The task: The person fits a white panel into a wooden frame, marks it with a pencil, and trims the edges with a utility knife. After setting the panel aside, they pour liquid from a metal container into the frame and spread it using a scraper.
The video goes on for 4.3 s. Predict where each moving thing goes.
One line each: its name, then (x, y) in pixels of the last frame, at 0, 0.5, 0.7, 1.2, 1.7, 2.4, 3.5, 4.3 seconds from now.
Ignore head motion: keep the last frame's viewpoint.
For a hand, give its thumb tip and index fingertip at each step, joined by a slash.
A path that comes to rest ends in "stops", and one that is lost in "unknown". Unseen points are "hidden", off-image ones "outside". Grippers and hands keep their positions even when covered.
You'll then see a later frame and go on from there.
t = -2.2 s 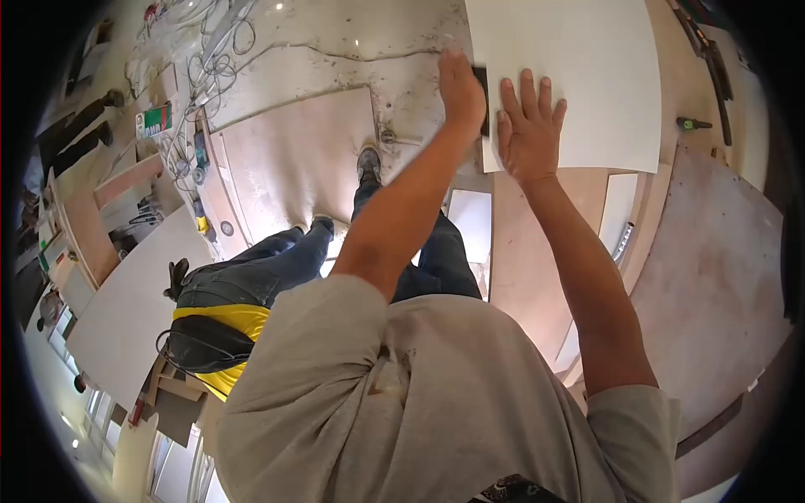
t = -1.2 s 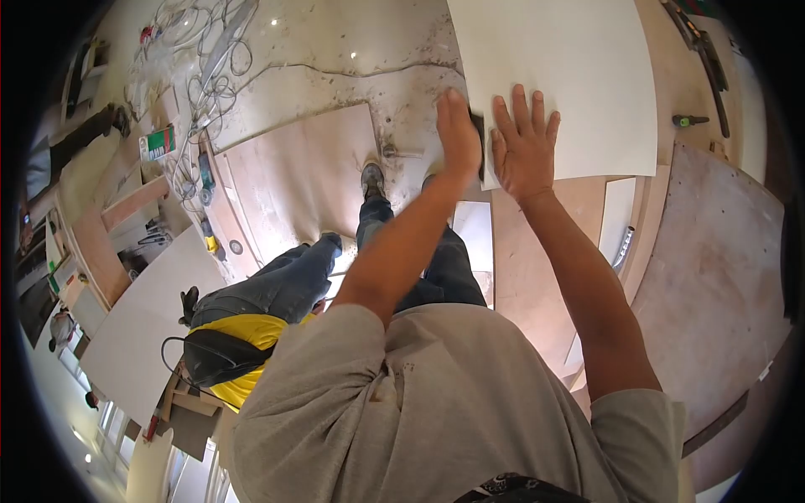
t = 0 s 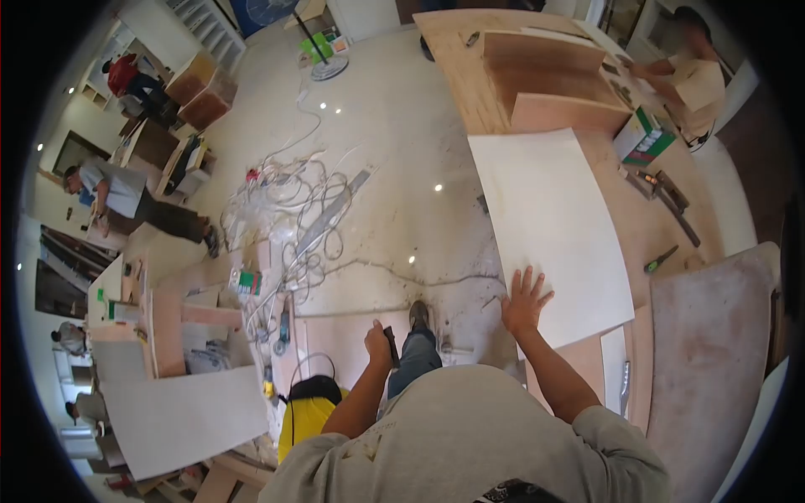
large white laminate panel: (553, 226) (553, 226) (553, 226) (544, 233) (549, 204) (556, 179) (493, 109) (545, 78)
black sanding block: (391, 345) (345, 254) (379, 241) (433, 176) (452, 151) (435, 143) (438, 51) (460, 20)
left hand: (374, 318)/(386, 330) (337, 228)/(346, 238) (388, 211)/(391, 212) (466, 167)/(462, 169) (482, 146)/(474, 152) (461, 136)/(456, 144) (473, 69)/(464, 59) (494, 4)/(498, 14)
right hand: (502, 299)/(520, 273) (494, 246)/(510, 226) (493, 228)/(509, 210) (595, 221)/(613, 220) (597, 220)/(612, 219) (624, 181)/(630, 191) (528, 86)/(531, 73) (572, 187)/(571, 199)

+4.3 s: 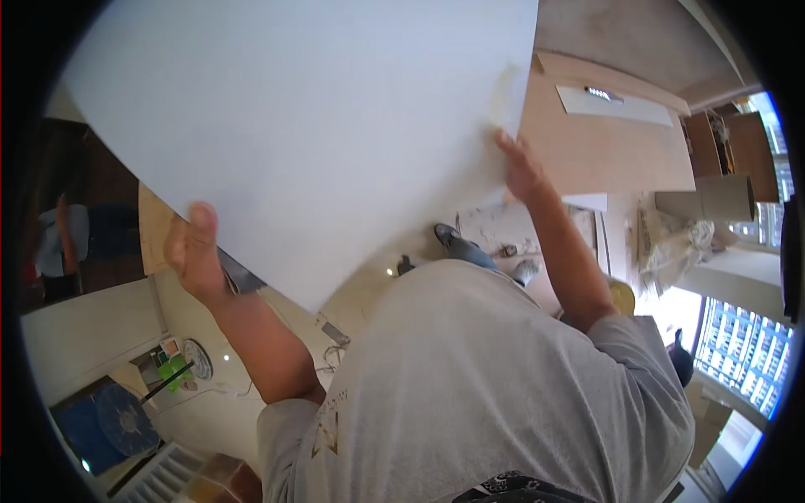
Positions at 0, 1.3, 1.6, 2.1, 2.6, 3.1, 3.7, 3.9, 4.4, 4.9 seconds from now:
large white laminate panel: (321, 119) (359, 100) (373, 94) (401, 99) (405, 121) (294, 181) (172, 346) (159, 328) (150, 294) (151, 257)
black sanding block: (239, 273) (305, 267) (308, 261) (383, 278) (386, 295) (339, 318) (226, 399) (197, 384) (154, 345) (142, 285)
left hand: (195, 197)/(215, 189) (266, 218)/(267, 216) (275, 208)/(278, 208) (386, 216)/(386, 218) (379, 236)/(386, 252) (307, 277)/(319, 289) (192, 384)/(203, 394) (168, 366)/(177, 373) (139, 324)/(144, 333) (134, 266)/(135, 270)
right hand: (498, 130)/(483, 128) (474, 145)/(473, 139) (482, 153)/(478, 148) (584, 117)/(578, 102) (589, 132)/(581, 118) (469, 114)/(472, 104) (195, 281)/(201, 270) (199, 273)/(207, 266) (186, 269)/(196, 269) (178, 260)/(188, 259)

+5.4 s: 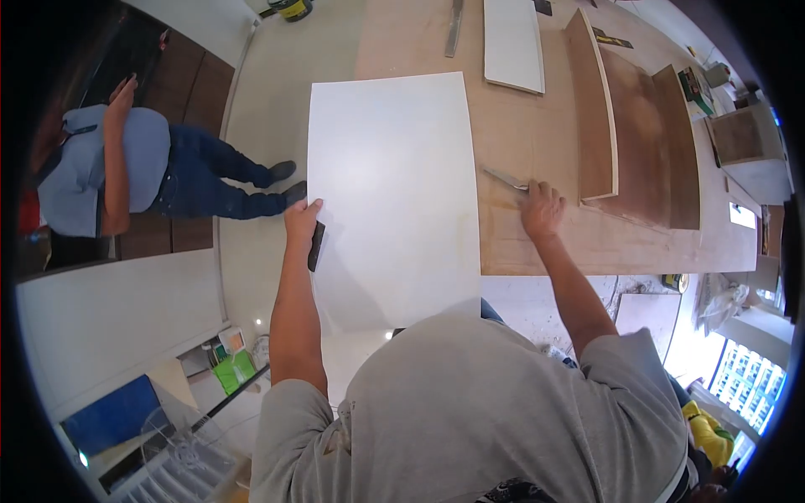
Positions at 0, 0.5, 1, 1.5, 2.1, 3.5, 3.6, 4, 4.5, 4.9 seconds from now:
large white laminate panel: (395, 201) (402, 184) (411, 183) (425, 177) (428, 164) stops
black sanding block: (316, 245) (321, 216) (335, 227) (345, 218) (325, 197) (351, 136) (352, 139) (332, 154) (339, 137) (340, 157)
silver utility knife: (513, 182) (547, 178) stops
left hand: (320, 200)/(318, 208) (328, 175)/(319, 189) (341, 185)/(341, 193) (352, 179)/(341, 192) (322, 155)/(330, 170) (338, 94)/(360, 107) (338, 102)/(358, 114) (312, 126)/(322, 133) (339, 129)/(320, 111) (351, 178)/(338, 137)
right hand: (521, 201)/(532, 190) (503, 179)/(522, 162) (390, 178)/(412, 152) (401, 170)/(420, 143) (348, 107)/(364, 80) unknown

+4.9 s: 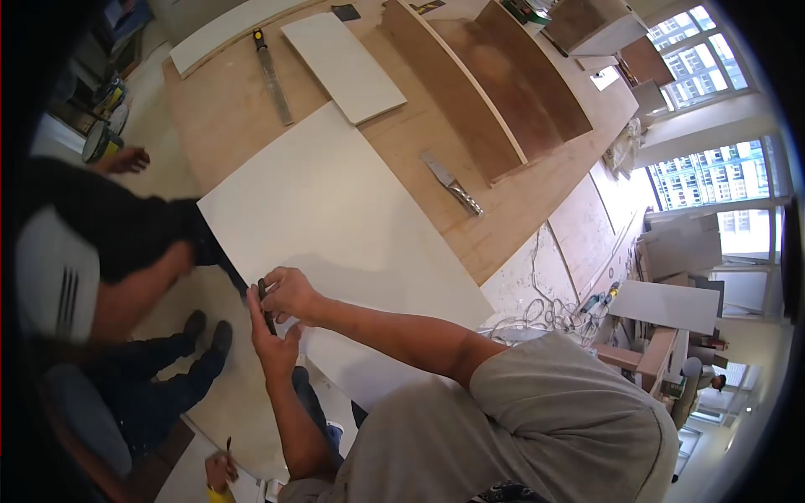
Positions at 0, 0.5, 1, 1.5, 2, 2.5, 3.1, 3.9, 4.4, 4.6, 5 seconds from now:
black sanding block: (267, 306) (275, 327) (232, 259) (250, 286) (225, 249) (218, 238) (286, 336) (209, 227) (286, 328) (217, 236) (271, 309)
left hand: (295, 319)/(251, 288) (283, 336)/(260, 324) (244, 260)/(230, 256) (258, 287)/(244, 275) (232, 252)/(221, 241) (225, 242)/(213, 233) (300, 345)/(277, 331) (218, 232)/(209, 225) (303, 342)/(278, 326) (228, 246)/(215, 237) (285, 317)/(269, 302)
right hand: (264, 302)/(266, 292) (250, 263)/(247, 229) (251, 260)/(243, 229) (251, 259)/(243, 228) (218, 220)/(210, 200) unknown

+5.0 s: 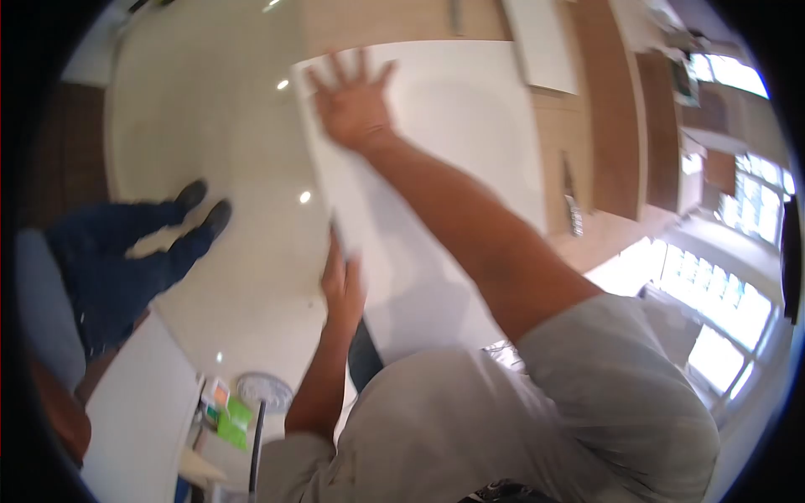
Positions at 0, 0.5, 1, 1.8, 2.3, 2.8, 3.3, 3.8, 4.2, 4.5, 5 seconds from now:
black sanding block: (337, 239) (361, 307) (362, 301) (383, 363) (353, 356) (385, 372) (384, 363) (373, 368) (373, 349) (375, 363) (362, 323)
left hand: (354, 255)/(335, 228) (371, 312)/(354, 294) (379, 320)/(353, 296) (398, 375)/(380, 361) (360, 366)/(340, 350) (390, 375)/(382, 357) (396, 372)/(387, 353) (373, 372)/(362, 356) (387, 359)/(368, 343) (395, 373)/(371, 360) (382, 338)/(354, 320)
right hand: (316, 98)/(311, 68) (373, 255)/(370, 217) (376, 293)/(381, 253) (372, 288)/(374, 253) (368, 286)/(374, 251) (362, 285)/(374, 248) unknown

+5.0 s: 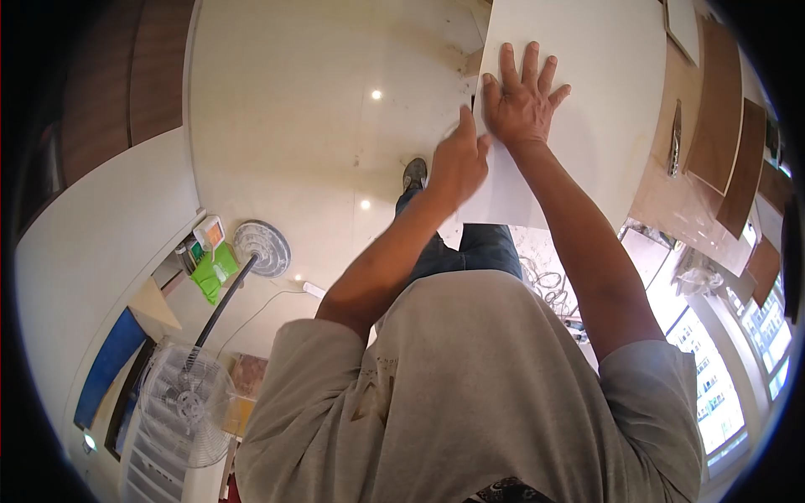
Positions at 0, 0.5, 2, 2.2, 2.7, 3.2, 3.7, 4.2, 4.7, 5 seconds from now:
black sanding block: (472, 111) (472, 107) (471, 111) (460, 158) (471, 112) (475, 96) (472, 103) (481, 76) (486, 47) (460, 164)
left hand: (486, 140)/(463, 106) (482, 146)/(461, 110) (475, 144)/(465, 117) (465, 182)/(453, 148) (477, 127)/(465, 105) (483, 112)/(474, 86) (481, 116)/(468, 88) (491, 87)/(475, 60) (498, 56)/(483, 31) (470, 181)/(457, 147)
right hand: (488, 78)/(508, 45) (489, 78)/(507, 46) (486, 177)/(498, 87) stops

